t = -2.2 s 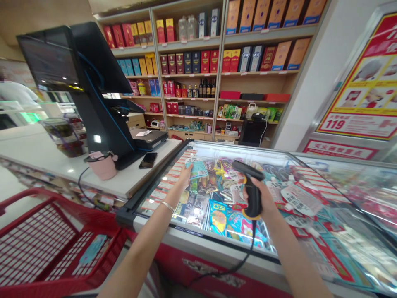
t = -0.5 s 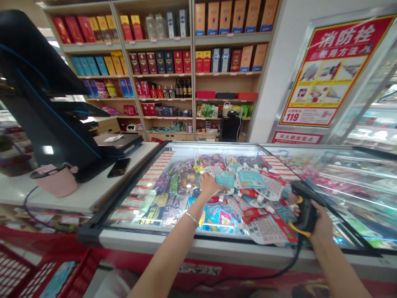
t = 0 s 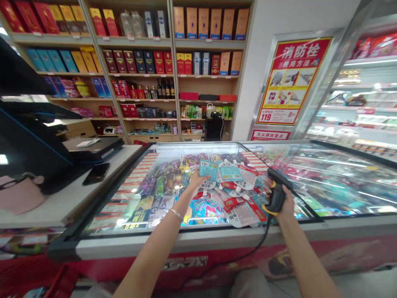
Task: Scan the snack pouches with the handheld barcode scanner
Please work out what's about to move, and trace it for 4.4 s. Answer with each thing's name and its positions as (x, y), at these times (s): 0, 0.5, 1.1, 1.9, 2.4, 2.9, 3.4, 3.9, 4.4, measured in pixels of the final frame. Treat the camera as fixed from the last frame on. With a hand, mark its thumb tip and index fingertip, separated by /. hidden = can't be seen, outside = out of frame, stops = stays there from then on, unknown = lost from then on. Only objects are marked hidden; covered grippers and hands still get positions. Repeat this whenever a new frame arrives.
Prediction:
black and yellow barcode scanner: (277, 190) (245, 190) (186, 179) (186, 184) (186, 185) (184, 188) (187, 182) (207, 170) (206, 172)
teal snack pouch: (208, 171) (200, 167) (152, 163) (159, 165) (160, 165) (130, 172) (126, 179) stops
left hand: (212, 175)/(205, 167) (204, 168)/(202, 163) (158, 164)/(156, 160) (164, 166)/(162, 160) (165, 167)/(163, 161) (126, 172)/(111, 171) (149, 169)/(148, 164) (200, 170)/(195, 163) (196, 177)/(191, 169)
right hand: (281, 186)/(272, 183) (243, 183)/(237, 185) (183, 173)/(183, 180) (183, 180)/(182, 184) (183, 180)/(184, 188) (181, 182)/(188, 193) (185, 176)/(181, 181) (206, 162)/(205, 163) (203, 164)/(204, 165)

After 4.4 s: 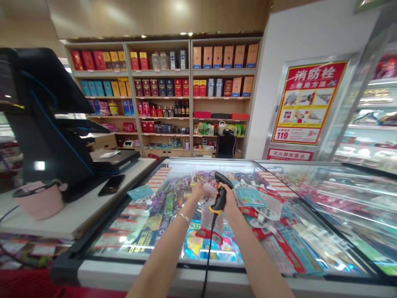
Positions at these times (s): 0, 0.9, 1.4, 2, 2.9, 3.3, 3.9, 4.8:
black and yellow barcode scanner: (221, 192) (214, 196) (214, 195) (213, 197) (165, 213) (176, 211) (262, 233) (244, 232)
red and white snack pouch: (210, 190) (195, 178) (195, 178) (192, 178) (125, 190) (126, 188) (125, 198) (125, 198)
red and white snack pouch: (210, 223) (210, 223) (210, 223) (210, 223) (210, 223) (210, 223) (210, 223) (191, 192)
left hand: (209, 196)/(204, 187) (194, 185)/(193, 179) (193, 185)/(191, 179) (191, 183)/(190, 179) (141, 194)/(140, 189) (141, 190)/(143, 186) (208, 210)/(200, 206) (189, 178)/(190, 180)
right hand: (219, 182)/(219, 184) (210, 186)/(210, 188) (210, 186)/(209, 189) (209, 187)/(209, 188) (160, 201)/(161, 204) (174, 198)/(177, 201) (249, 220)/(252, 224) (234, 229)/(236, 231)

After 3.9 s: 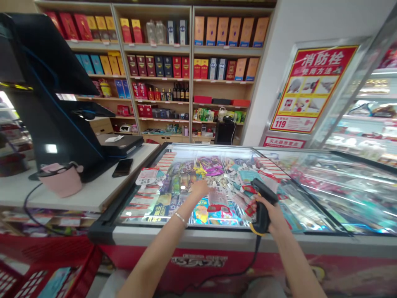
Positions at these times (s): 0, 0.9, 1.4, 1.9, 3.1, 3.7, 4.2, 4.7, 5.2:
black and yellow barcode scanner: (263, 204) (248, 204) (246, 205) (216, 194) (219, 195) (288, 209) (285, 209) (280, 209) (264, 201)
teal snack pouch: (248, 177) (248, 177) (248, 177) (248, 177) (248, 177) (248, 177) (251, 176) (246, 179) (226, 156)
red and white snack pouch: (217, 200) (206, 174) (204, 175) hidden (150, 179) stops
left hand: (214, 189)/(207, 186) (200, 162)/(199, 164) (200, 163)/(199, 164) unknown
right hand: (253, 195)/(255, 198) (239, 202)/(241, 203) (239, 202)/(240, 204) (207, 191)/(209, 195) (212, 187)/(214, 188) (279, 197)/(280, 199) (277, 198)/(276, 199) (270, 198)/(271, 199) (255, 190)/(254, 191)

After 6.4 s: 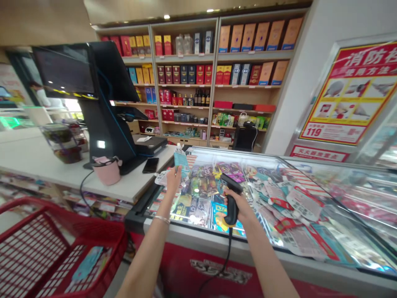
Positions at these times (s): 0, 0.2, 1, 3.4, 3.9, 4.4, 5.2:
black and yellow barcode scanner: (232, 198) (220, 198) (228, 201) (286, 220) (282, 220) (226, 201) (188, 198)
teal snack pouch: (181, 159) (168, 170) (166, 171) (166, 172) (166, 172) (166, 172) hidden
red and white snack pouch: hidden hidden hidden (242, 172) (215, 166) (189, 161) (164, 174)
left hand: (180, 167)/(182, 173) (170, 170)/(172, 177) (170, 175)/(163, 178) (240, 176)/(236, 183) unknown
right hand: (223, 189)/(225, 191) (212, 189)/(214, 191) (220, 192)/(222, 194) (274, 209)/(275, 213) (270, 208)/(273, 214) (218, 193)/(219, 193) (181, 192)/(183, 193)

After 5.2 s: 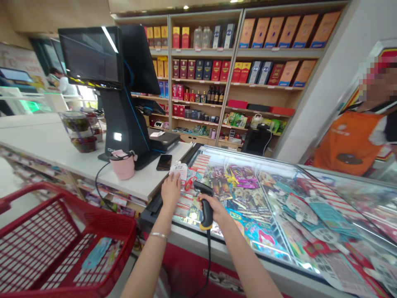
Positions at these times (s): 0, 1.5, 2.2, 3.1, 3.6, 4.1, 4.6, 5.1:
black and yellow barcode scanner: (206, 203) (392, 287) outside (330, 256) (266, 213) (270, 214) (262, 215) (225, 201)
red and white snack pouch: hidden (303, 208) (306, 208) (252, 188) (234, 183) (235, 184) (217, 169) (192, 179)
left hand: (180, 180)/(179, 173) (286, 205)/(283, 201) (307, 210)/(293, 205) (249, 186)/(247, 183) (232, 186)/(232, 181) (233, 187)/(234, 181) (215, 171)/(215, 170) (182, 168)/(179, 162)
right hand: (198, 195)/(200, 197) (369, 263)/(366, 261) (395, 282)/(385, 278) (315, 239)/(315, 240) (257, 201)/(259, 203) (261, 202)/(262, 204) (254, 203)/(254, 203) (221, 191)/(222, 193)

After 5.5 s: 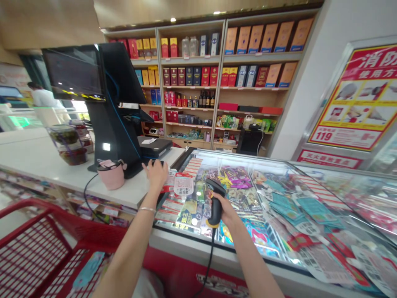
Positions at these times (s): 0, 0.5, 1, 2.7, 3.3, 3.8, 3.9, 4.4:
black and yellow barcode scanner: (216, 201) (310, 232) (342, 256) (327, 254) (301, 242) (300, 245) (298, 242) (236, 207)
teal snack pouch: hidden (283, 205) (288, 205) (256, 185) (262, 184) (264, 186) (265, 186) (196, 171)
left hand: (168, 165)/(165, 164) (259, 202)/(255, 194) (277, 205)/(262, 192) (249, 179)/(245, 179) (249, 175)/(245, 174) (252, 177)/(248, 176) (252, 177)/(248, 176) (190, 166)/(187, 165)
right hand: (213, 192)/(214, 193) (297, 219)/(299, 220) (327, 240)/(328, 239) (312, 236)/(309, 235) (289, 227)/(289, 232) (289, 230)/(290, 235) (287, 227)/(287, 234) (229, 197)/(228, 198)

